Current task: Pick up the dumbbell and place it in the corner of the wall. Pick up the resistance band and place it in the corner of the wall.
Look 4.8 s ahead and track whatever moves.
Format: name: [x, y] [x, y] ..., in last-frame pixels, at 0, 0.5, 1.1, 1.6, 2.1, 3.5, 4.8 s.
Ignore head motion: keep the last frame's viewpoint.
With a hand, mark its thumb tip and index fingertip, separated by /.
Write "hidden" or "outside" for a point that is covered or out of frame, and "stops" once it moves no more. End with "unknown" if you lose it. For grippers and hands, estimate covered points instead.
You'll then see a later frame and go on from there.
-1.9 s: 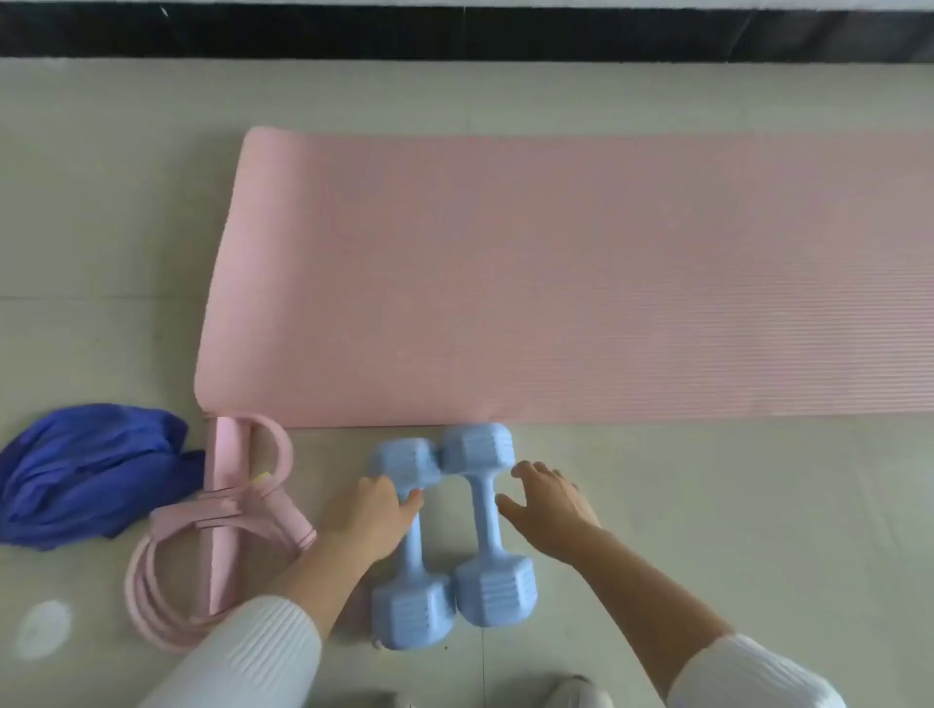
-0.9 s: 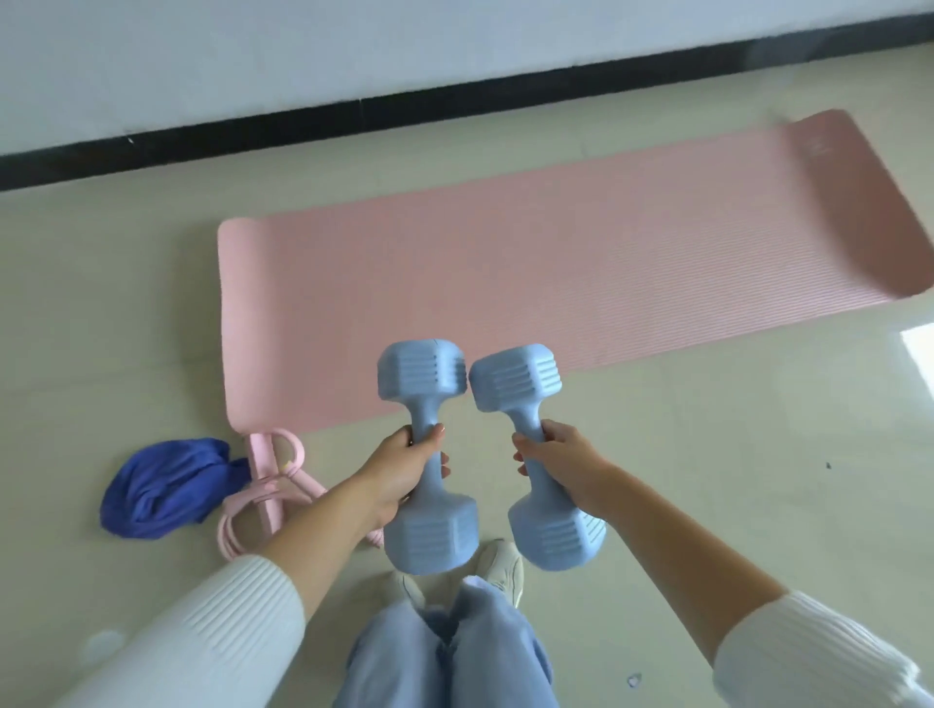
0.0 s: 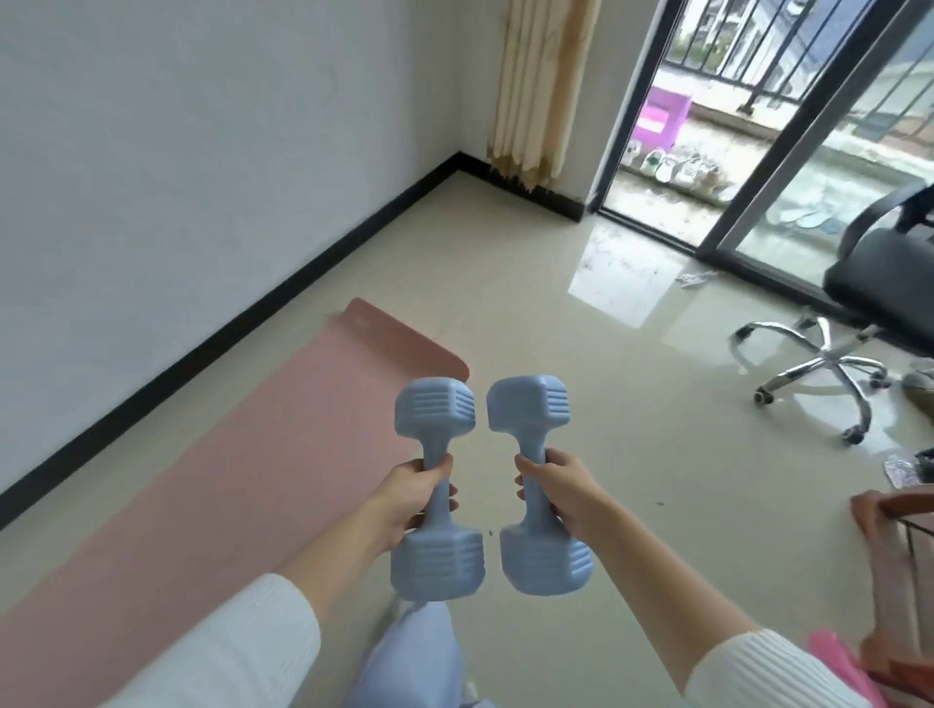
light blue dumbbell: [436, 488] [527, 223] [572, 115] [558, 127] [540, 206] [541, 213] [598, 90]
light blue dumbbell: [536, 485] [594, 240] [620, 131] [589, 145] [565, 222] [558, 222] [612, 97]
left hand: [453, 456]/[453, 477] [540, 216]/[536, 232] [579, 115]/[576, 126] [564, 131]/[561, 138] [545, 210]/[542, 216] [544, 214]/[539, 218] [505, 158]/[485, 164]
right hand: [518, 464]/[517, 469] [582, 232]/[580, 241] [611, 130]/[610, 137] [584, 145]/[583, 151] [563, 221]/[562, 225] [558, 219]/[559, 226] [518, 148]/[500, 146]

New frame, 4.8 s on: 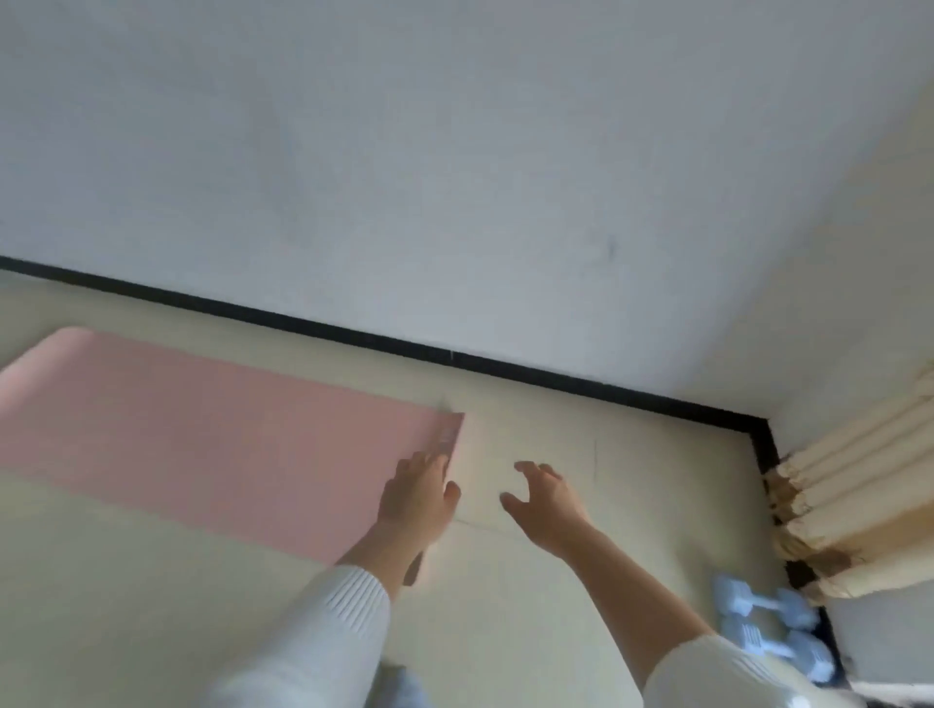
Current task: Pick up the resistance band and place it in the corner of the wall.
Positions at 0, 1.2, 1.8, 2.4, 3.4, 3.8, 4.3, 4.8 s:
pink resistance band: hidden outside outside outside outside outside outside [71, 413]
left hand: [452, 476]/[444, 453] outside outside outside outside outside outside [56, 418]/[84, 411]
right hand: [502, 489]/[515, 461] outside outside outside outside outside outside [81, 441]/[98, 424]

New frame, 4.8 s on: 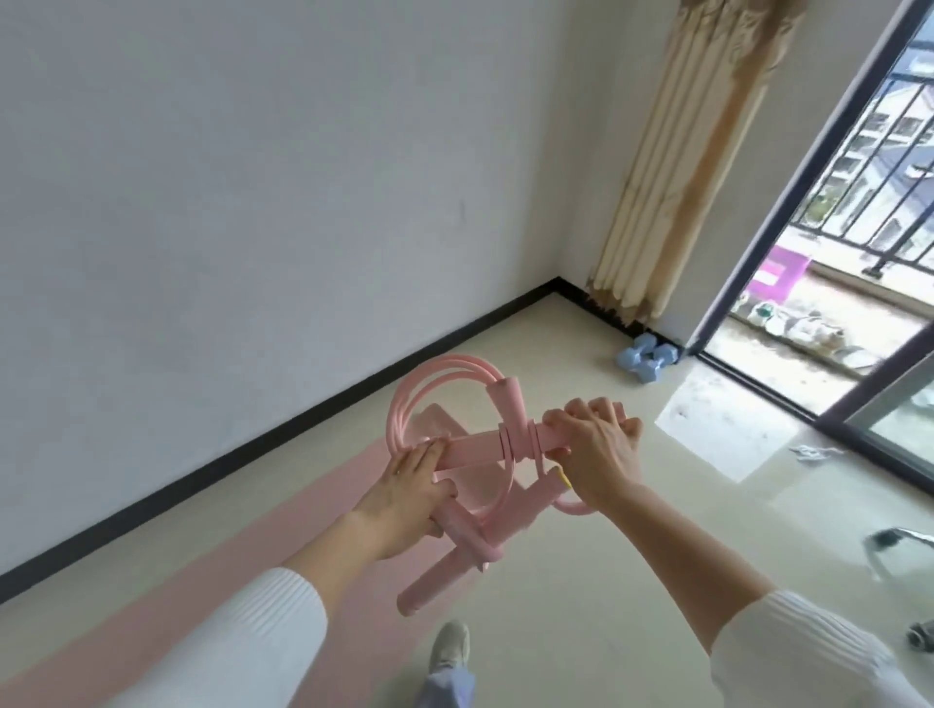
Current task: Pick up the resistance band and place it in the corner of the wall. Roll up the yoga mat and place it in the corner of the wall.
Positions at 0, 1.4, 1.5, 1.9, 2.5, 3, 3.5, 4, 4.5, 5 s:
pink resistance band: [485, 467] [650, 257] [643, 258] [609, 307] [596, 334] stops
left hand: [445, 513]/[453, 488] [632, 249]/[638, 245] [624, 246]/[632, 243] [595, 293]/[602, 294] [583, 322]/[590, 323] [586, 332]/[593, 324] [593, 311]/[598, 309] [605, 248]/[605, 247] [632, 278]/[621, 273] [607, 359]/[587, 351]
right hand: [548, 438]/[541, 422] [687, 243]/[684, 237] [678, 245]/[675, 240] [635, 300]/[634, 296] [616, 333]/[618, 331] [616, 333]/[613, 334] [610, 323]/[617, 325] [625, 260]/[626, 260] [657, 275]/[651, 269] [627, 350]/[612, 339]

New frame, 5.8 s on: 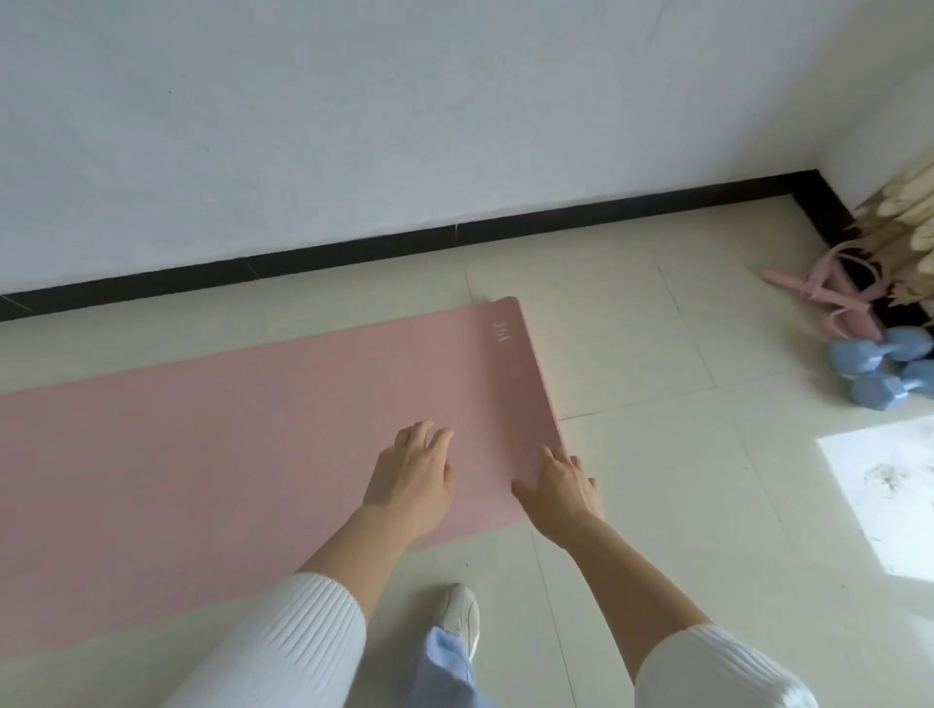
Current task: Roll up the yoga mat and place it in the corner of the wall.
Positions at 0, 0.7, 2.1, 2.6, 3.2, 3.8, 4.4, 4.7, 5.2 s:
pink yoga mat: [248, 467] [248, 467] [435, 432] [441, 440] [418, 446] [371, 450] [326, 464] [299, 467] [251, 475]
left hand: [446, 453]/[448, 425] [426, 442]/[432, 418] [493, 410]/[491, 401] [473, 423]/[465, 401] [419, 422]/[419, 405] [357, 438]/[359, 417] [311, 459]/[317, 450] [297, 490]/[299, 471] [239, 496]/[244, 485]
right hand: [516, 475]/[534, 451] [497, 437]/[516, 417] [486, 434]/[495, 425] [486, 430]/[497, 420] [451, 438]/[461, 424] [392, 436]/[397, 430] [330, 441]/[330, 449] [308, 447]/[303, 450] [244, 464]/[241, 472]

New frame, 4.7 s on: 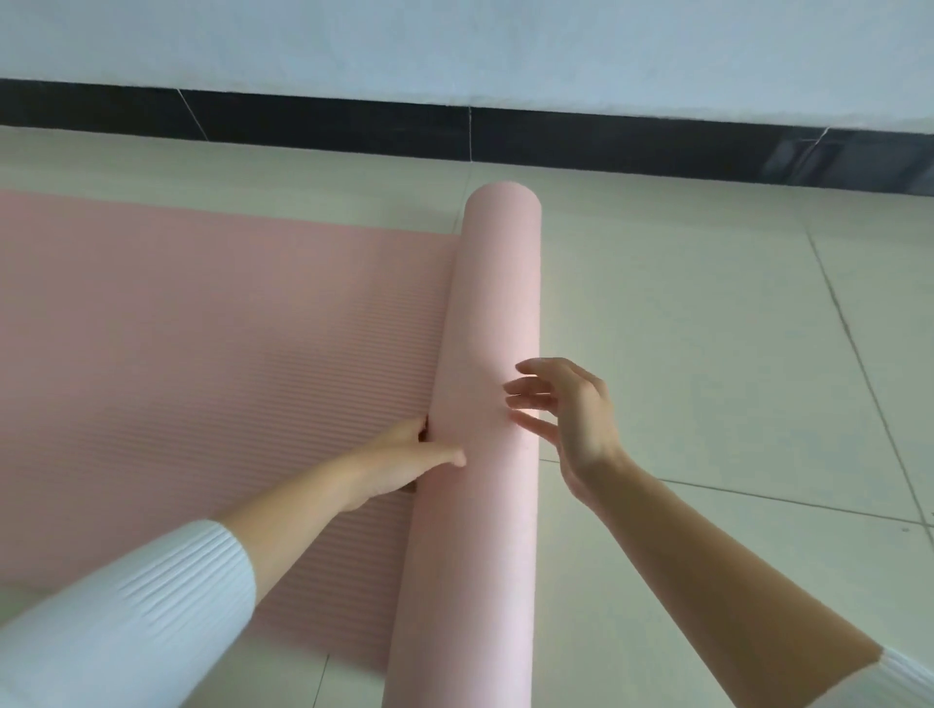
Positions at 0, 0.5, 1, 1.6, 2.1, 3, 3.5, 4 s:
pink yoga mat: [479, 416] [388, 399] [316, 392] [391, 400] [587, 426] [481, 411] [388, 403] [320, 394]
left hand: [468, 458]/[475, 423] [361, 416]/[373, 403] [225, 420]/[245, 371] [339, 404]/[330, 377] [559, 463]/[553, 421] [470, 434]/[471, 422] [349, 403]/[359, 398] [234, 385]/[254, 360]
right hand: [532, 368]/[515, 373] [396, 353]/[380, 371] [300, 357]/[379, 371] [397, 368]/[404, 378] [620, 410]/[614, 421] [503, 340]/[491, 369] [389, 339]/[369, 341] [309, 355]/[286, 332]

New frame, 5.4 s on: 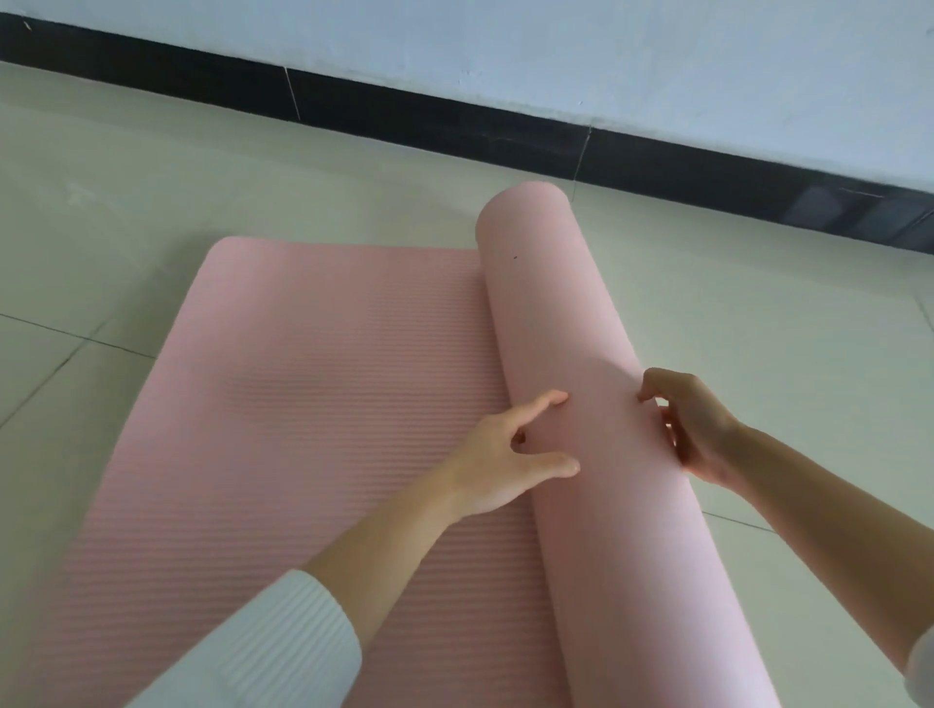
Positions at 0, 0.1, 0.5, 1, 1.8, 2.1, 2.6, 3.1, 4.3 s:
pink yoga mat: [591, 416] [609, 420] [592, 423] [595, 414] [394, 406] [317, 408] [215, 410] [214, 392] hidden
left hand: [575, 468]/[574, 395] [593, 463]/[592, 397] [584, 415]/[526, 382] [579, 404]/[562, 376] [349, 424]/[341, 328] [311, 383]/[300, 388] [150, 357]/[162, 365] [161, 371]/[174, 336] unknown
right hand: [639, 404]/[618, 406] [657, 404]/[635, 407] [631, 400]/[632, 399] [629, 396]/[637, 393] [457, 333]/[453, 342] [328, 311]/[324, 321] [246, 345]/[319, 378] [253, 332]/[268, 347] unknown

